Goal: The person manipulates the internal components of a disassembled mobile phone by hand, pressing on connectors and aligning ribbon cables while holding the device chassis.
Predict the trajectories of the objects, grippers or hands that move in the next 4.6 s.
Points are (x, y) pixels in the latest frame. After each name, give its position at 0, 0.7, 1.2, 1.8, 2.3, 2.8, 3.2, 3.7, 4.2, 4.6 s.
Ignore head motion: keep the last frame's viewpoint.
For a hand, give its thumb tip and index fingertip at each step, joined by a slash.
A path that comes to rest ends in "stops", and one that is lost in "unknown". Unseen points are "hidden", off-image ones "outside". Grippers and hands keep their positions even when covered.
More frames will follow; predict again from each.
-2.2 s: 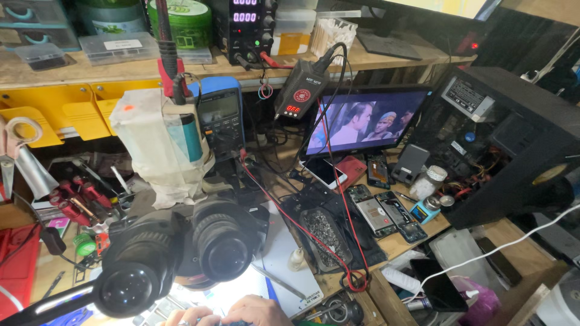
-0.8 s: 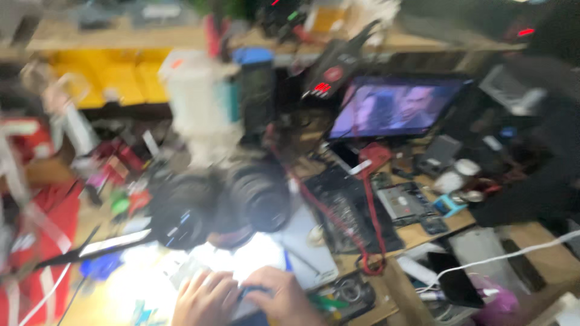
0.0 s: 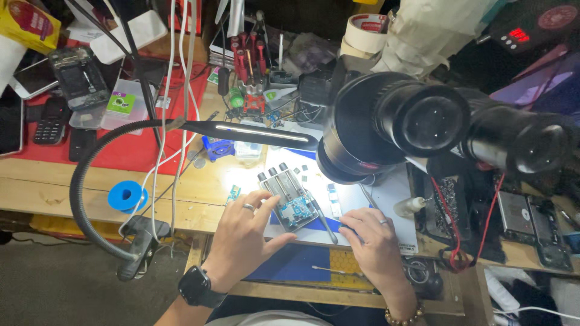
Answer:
grey metal circuit board holder clamp: (288, 197) (277, 214) (283, 215) (281, 218) (282, 218) (282, 218) (281, 220) (281, 220) (284, 219) (278, 221)
wide blue phone circuit board: (297, 212) (286, 227) (291, 229) (292, 231) (293, 232) (293, 233) (293, 234) (294, 233) (293, 232) (288, 233)
left hand: (288, 236)/(276, 198) (256, 191)/(262, 184) (267, 186)/(264, 187) (264, 190)/(266, 194) (267, 190)/(262, 180) (262, 198)/(263, 186) (256, 201)/(262, 177) (266, 190)/(267, 176) (266, 190)/(272, 175) (259, 192)/(270, 176)
right hand: (340, 230)/(342, 219) (271, 245)/(304, 209) (280, 244)/(307, 212) (282, 248)/(307, 215) stops

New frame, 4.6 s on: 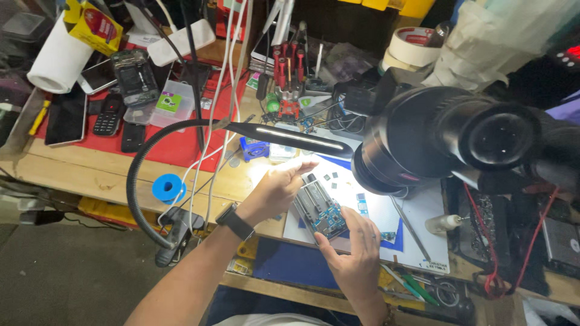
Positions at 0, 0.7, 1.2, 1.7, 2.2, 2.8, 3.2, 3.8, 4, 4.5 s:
grey metal circuit board holder clamp: (317, 208) (325, 207) (325, 207) (329, 207) (328, 213) (319, 226) (318, 227) (318, 225) (320, 224) (321, 220)
wide blue phone circuit board: (328, 220) (256, 199) (266, 186) stops
L-shaped blue phone circuit board: (363, 208) (363, 208) (366, 214) (369, 216) (361, 221) (332, 230) (327, 230) stops
left hand: (298, 180)/(311, 166) (255, 218)/(255, 176) (287, 234)/(286, 192) (316, 250)/(317, 182) (307, 236)/(323, 177) (316, 254)/(295, 204) (321, 265)/(321, 194) (317, 252)/(327, 204) (317, 250)/(329, 204) (319, 244)/(328, 200)
right hand: (317, 238)/(344, 211) (255, 211)/(256, 179) (367, 239)/(379, 228) (369, 242)/(377, 234) (358, 251)/(367, 243) (330, 259)/(339, 251) (325, 262)/(333, 252) (324, 263)/(334, 251) (323, 263)/(332, 251) (322, 261)/(343, 235)

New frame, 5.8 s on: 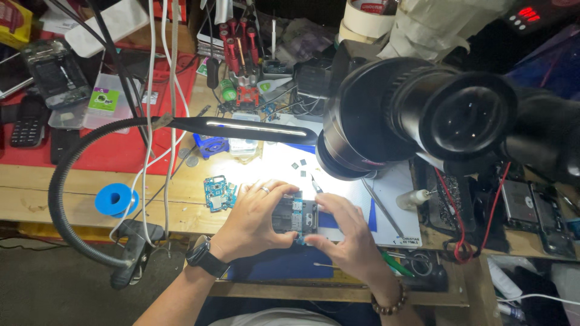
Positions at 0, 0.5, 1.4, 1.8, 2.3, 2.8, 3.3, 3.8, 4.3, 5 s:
left hand: (293, 237)/(296, 192) (291, 235)/(296, 189) (264, 242)/(265, 191) (285, 221)/(291, 187) (287, 214)/(295, 187) (286, 215)/(294, 184) (291, 211)/(298, 196) (273, 234)/(276, 217) (269, 233)/(270, 221) (270, 234)/(271, 220)
right hand: (303, 247)/(316, 196) (299, 250)/(301, 188) (309, 254)/(301, 193) (317, 250)/(303, 184) (319, 246)/(302, 176) (313, 248)/(307, 185) (311, 248)/(322, 213) (313, 240)/(313, 203) (305, 233)/(307, 198) (303, 233)/(309, 199)

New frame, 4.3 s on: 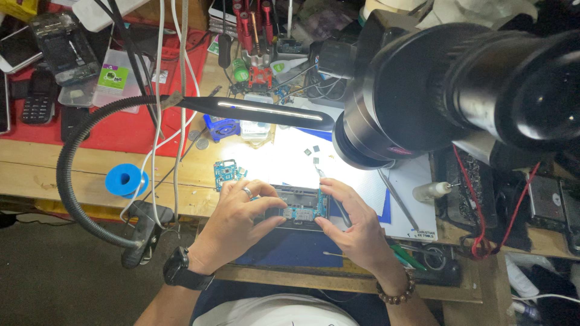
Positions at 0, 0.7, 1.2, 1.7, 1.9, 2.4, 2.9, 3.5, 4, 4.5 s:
grey metal circuit board holder clamp: (292, 207) (295, 208) (294, 207) (296, 209) (295, 208) (295, 209) (295, 215) stops
L-shaped blue phone circuit board: (304, 213) (305, 213) (303, 217) (303, 216) (304, 215) (304, 215) (304, 222) stops
left hand: (280, 222)/(281, 209) (281, 223)/(282, 208) (278, 225)/(280, 210) (280, 230)/(280, 196) (268, 234)/(265, 197) (260, 225)/(258, 216) (259, 228)/(270, 234) (259, 231)/(270, 228) (261, 234)/(271, 231) (258, 228)/(268, 232)

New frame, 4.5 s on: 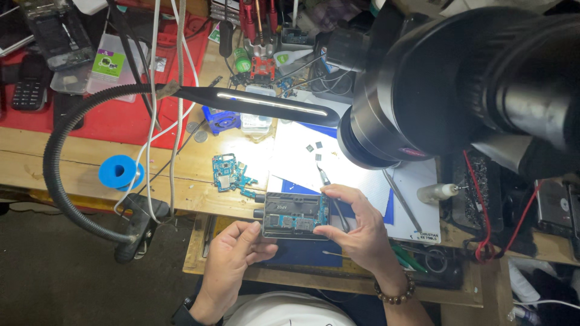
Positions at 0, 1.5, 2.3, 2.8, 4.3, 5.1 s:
L-shaped blue phone circuit board: (303, 222) (305, 218) (314, 224) (314, 223) (311, 212) (313, 213)
left hand: (254, 225)/(264, 230) (254, 227)/(267, 227) (257, 233)/(271, 228) (258, 230)/(274, 233) (276, 250)/(274, 245) (267, 241)/(269, 232)
right hand: (314, 232)/(326, 194) (317, 230)/(333, 199) (312, 246)/(338, 223) (314, 248)/(342, 228) (325, 236)/(354, 206) (297, 253)/(339, 205)

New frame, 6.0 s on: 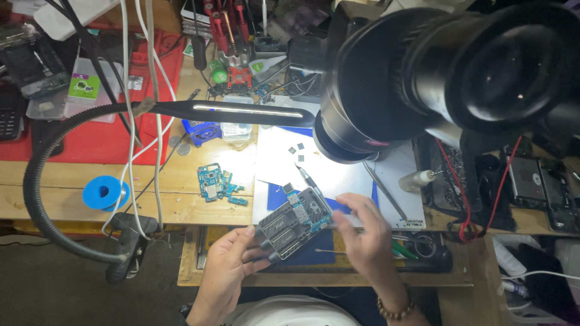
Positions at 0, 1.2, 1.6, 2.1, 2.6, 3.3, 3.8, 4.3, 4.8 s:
grey metal circuit board holder clamp: (292, 225) (289, 227) (289, 225) (299, 202) (303, 202) (303, 202) (301, 203) (302, 204) (306, 207)
L-shaped blue phone circuit board: (302, 214) (300, 215) (298, 208) (304, 185) (306, 190) stops
slim metal craft knife: (309, 180) (341, 178) (334, 177) stops
left hand: (250, 230)/(262, 234) (261, 235)/(268, 232) (265, 235)/(271, 230) (281, 218)/(278, 205) (272, 200)/(278, 177) (282, 189)/(284, 172) (282, 189)/(285, 176) (280, 191)/(280, 169) (280, 197)/(286, 179)
right hand: (330, 216)/(339, 199) (338, 179)/(346, 175) (277, 266)/(311, 192) (288, 248)/(318, 170) (311, 217)/(332, 174) (324, 204)/(332, 179) (322, 205)/(329, 180) (302, 252)/(289, 241) (309, 247)/(299, 243)

